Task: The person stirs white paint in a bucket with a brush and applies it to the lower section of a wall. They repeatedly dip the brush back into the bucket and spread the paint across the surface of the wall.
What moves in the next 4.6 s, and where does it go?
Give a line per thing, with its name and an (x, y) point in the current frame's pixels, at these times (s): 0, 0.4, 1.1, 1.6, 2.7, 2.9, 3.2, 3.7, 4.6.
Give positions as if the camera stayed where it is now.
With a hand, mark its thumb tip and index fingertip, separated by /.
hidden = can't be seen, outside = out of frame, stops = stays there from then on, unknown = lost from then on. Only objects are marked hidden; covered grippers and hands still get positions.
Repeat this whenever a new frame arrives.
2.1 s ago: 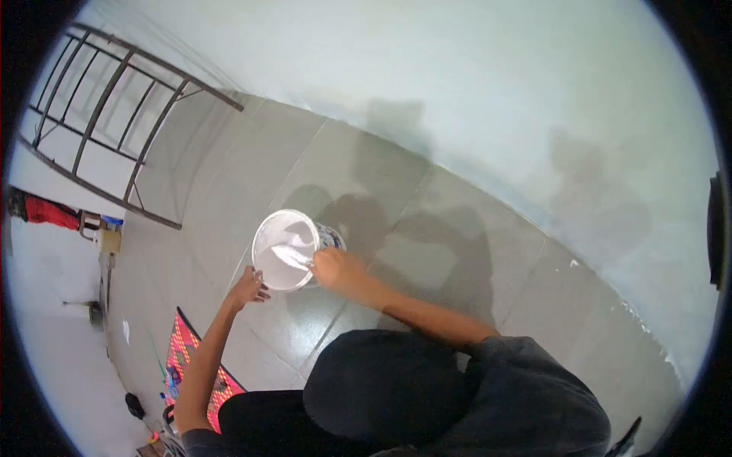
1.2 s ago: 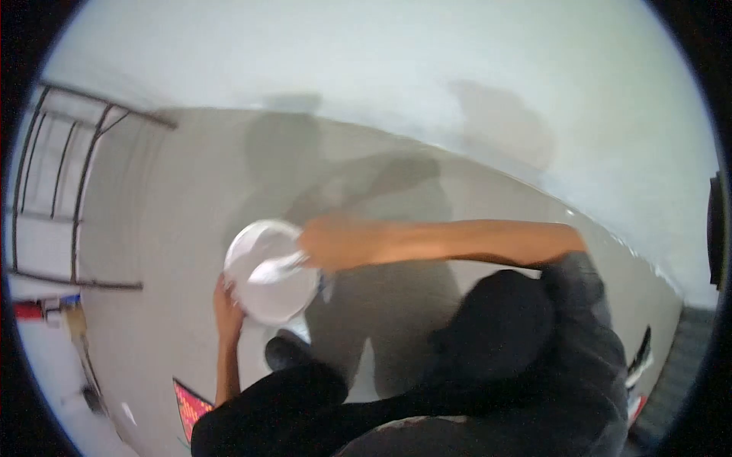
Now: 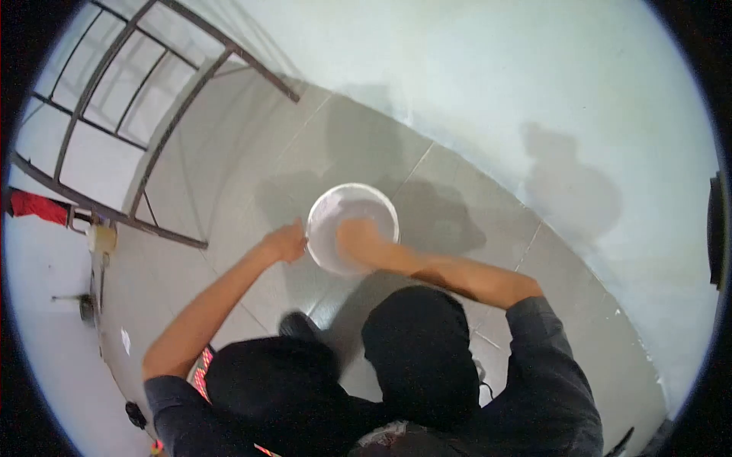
white plastic paint bucket: (352, 228) (349, 229) (344, 228) (309, 212) (283, 203) (285, 202) (277, 200) (284, 202) (290, 184)
wide paintbrush coated in white paint: (336, 213) (336, 228) (337, 228) (309, 214) (298, 199) (298, 199) (302, 202) (304, 206) (318, 196)
left hand: (303, 239)/(295, 227) (305, 219)/(300, 215) (319, 206)/(316, 205) (275, 198)/(277, 198) (248, 202)/(252, 197) (243, 195)/(249, 190) (248, 194)/(253, 186) (251, 204)/(256, 195) (243, 206)/(270, 198)
right hand: (348, 241)/(347, 239) (352, 231)/(356, 230) (354, 247)/(368, 250) (325, 228)/(328, 230) (318, 223)/(323, 220) (320, 224)/(326, 221) (323, 228)/(325, 221) (316, 226)/(323, 231) (325, 230)/(331, 228)

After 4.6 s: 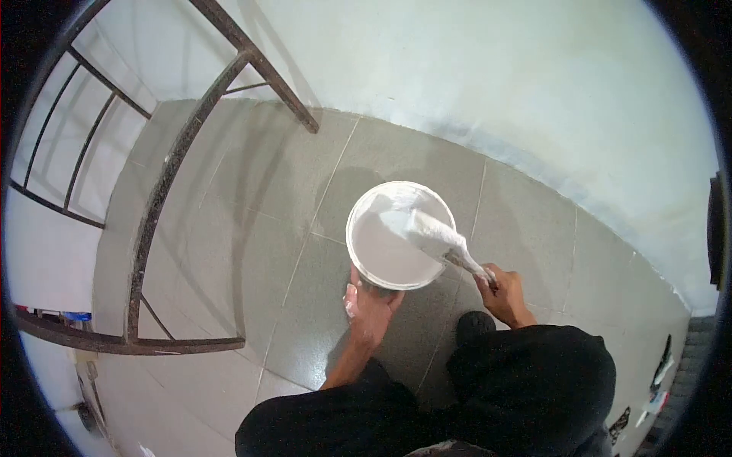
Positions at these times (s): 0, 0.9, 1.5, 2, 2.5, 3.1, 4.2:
white plastic paint bucket: (400, 235) (404, 222) (405, 221) (410, 217) (419, 208) stops
wide paintbrush coated in white paint: (446, 242) (454, 225) (445, 225) (461, 205) (482, 168) (461, 150) (460, 140)
left hand: (342, 283)/(362, 261) (362, 282)/(367, 251) (361, 280)/(367, 252) (372, 279)/(376, 250) (390, 268)/(381, 242) (390, 270)/(382, 243) (408, 262)/(390, 257)
right hand: (477, 278)/(479, 273) (481, 265)/(483, 257) (473, 265)/(477, 258) (493, 236)/(488, 255) (512, 203)/(505, 219) (468, 164)/(467, 169) (474, 166)/(478, 177)

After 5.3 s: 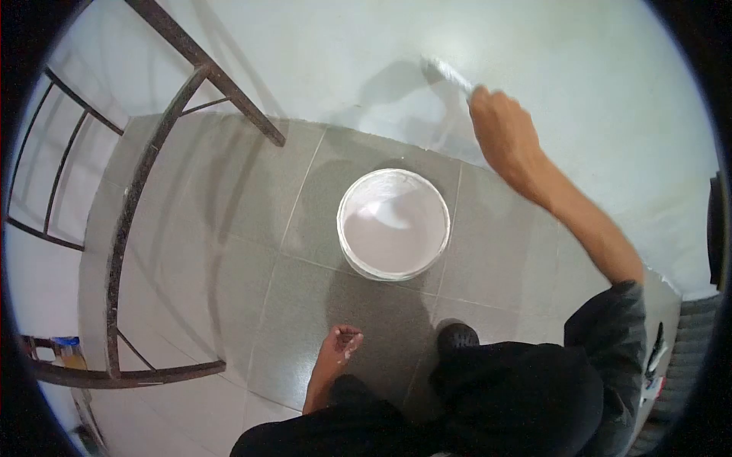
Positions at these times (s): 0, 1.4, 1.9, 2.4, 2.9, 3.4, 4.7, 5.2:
wide paintbrush coated in white paint: (451, 75) (431, 150) (414, 141) (451, 67) (413, 137) (413, 122) (430, 134) (485, 42)
left hand: (360, 336)/(356, 334) (324, 366)/(347, 359) (323, 365)/(346, 359) (321, 366)/(343, 358) stops
right hand: (483, 114)/(484, 115) (449, 168)/(450, 169) (426, 150)/(425, 151) (478, 102)/(481, 98) (428, 143)/(427, 144) (429, 130)/(426, 130) (447, 140)/(445, 140) (516, 85)/(518, 89)

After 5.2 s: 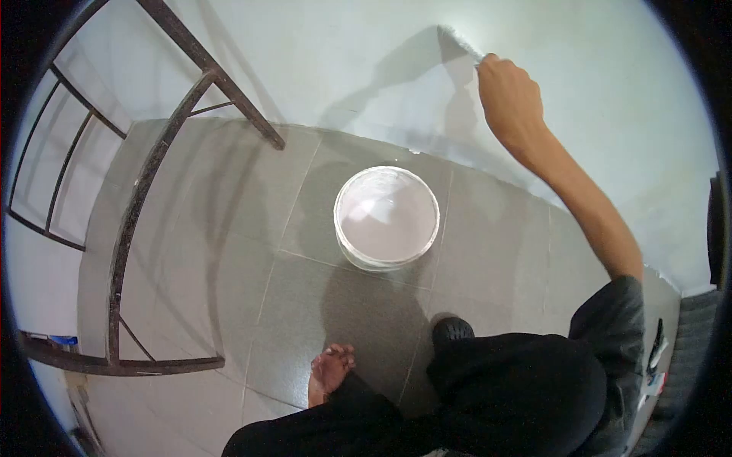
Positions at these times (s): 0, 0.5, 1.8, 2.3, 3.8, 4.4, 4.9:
wide paintbrush coated in white paint: (462, 46) (387, 138) (450, 111) (440, 86) (480, 15) (408, 100) outside
right hand: (490, 82)/(494, 85) (401, 143)/(400, 142) (472, 118)/(473, 118) (472, 102)/(474, 106) (506, 23)/(514, 28) (426, 109)/(425, 109) (492, 8)/(495, 10)

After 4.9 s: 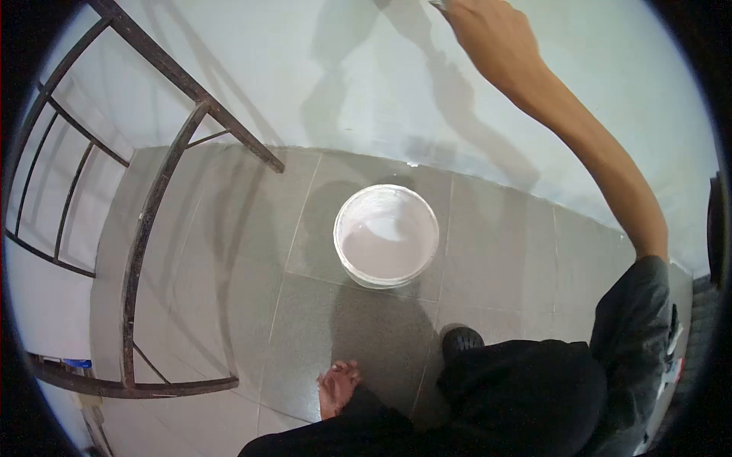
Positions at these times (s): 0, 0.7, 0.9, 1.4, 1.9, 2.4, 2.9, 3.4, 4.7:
wide paintbrush coated in white paint: (437, 5) (435, 149) (460, 105) (459, 122) (450, 95) (469, 93) (509, 110) (446, 100) (475, 86)
right hand: (467, 15)/(471, 16) (453, 162)/(454, 161) (480, 120)/(478, 122) (487, 141)/(491, 141) (474, 104)/(474, 107) (484, 110)/(497, 115) (535, 138)/(540, 150) (440, 129)/(440, 140) (464, 113)/(463, 124)

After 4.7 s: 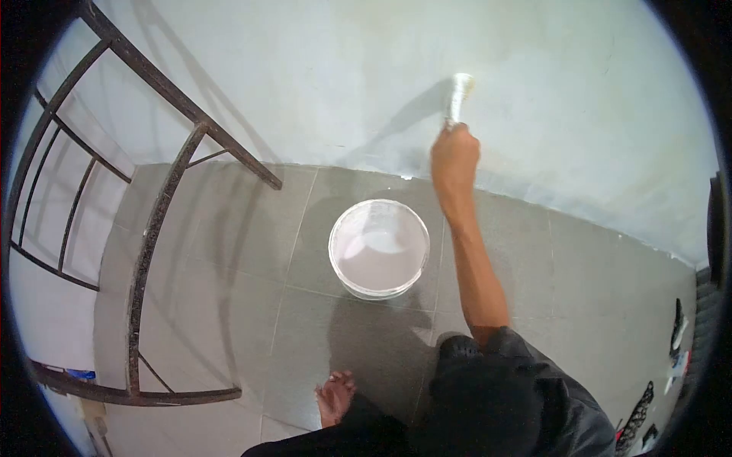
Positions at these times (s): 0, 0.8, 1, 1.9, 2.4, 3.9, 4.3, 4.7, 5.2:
wide paintbrush coated in white paint: (457, 99) (398, 83) (497, 90) (458, 185) (465, 137) (355, 245) (371, 258) (395, 252) (400, 246)
right hand: (448, 126)/(448, 137) (424, 106)/(430, 115) (523, 130)/(524, 139) (470, 214)/(471, 203) (481, 155)/(486, 156) (385, 238)/(385, 238) (396, 250)/(399, 252) (441, 270)/(446, 265) (439, 276)/(443, 266)

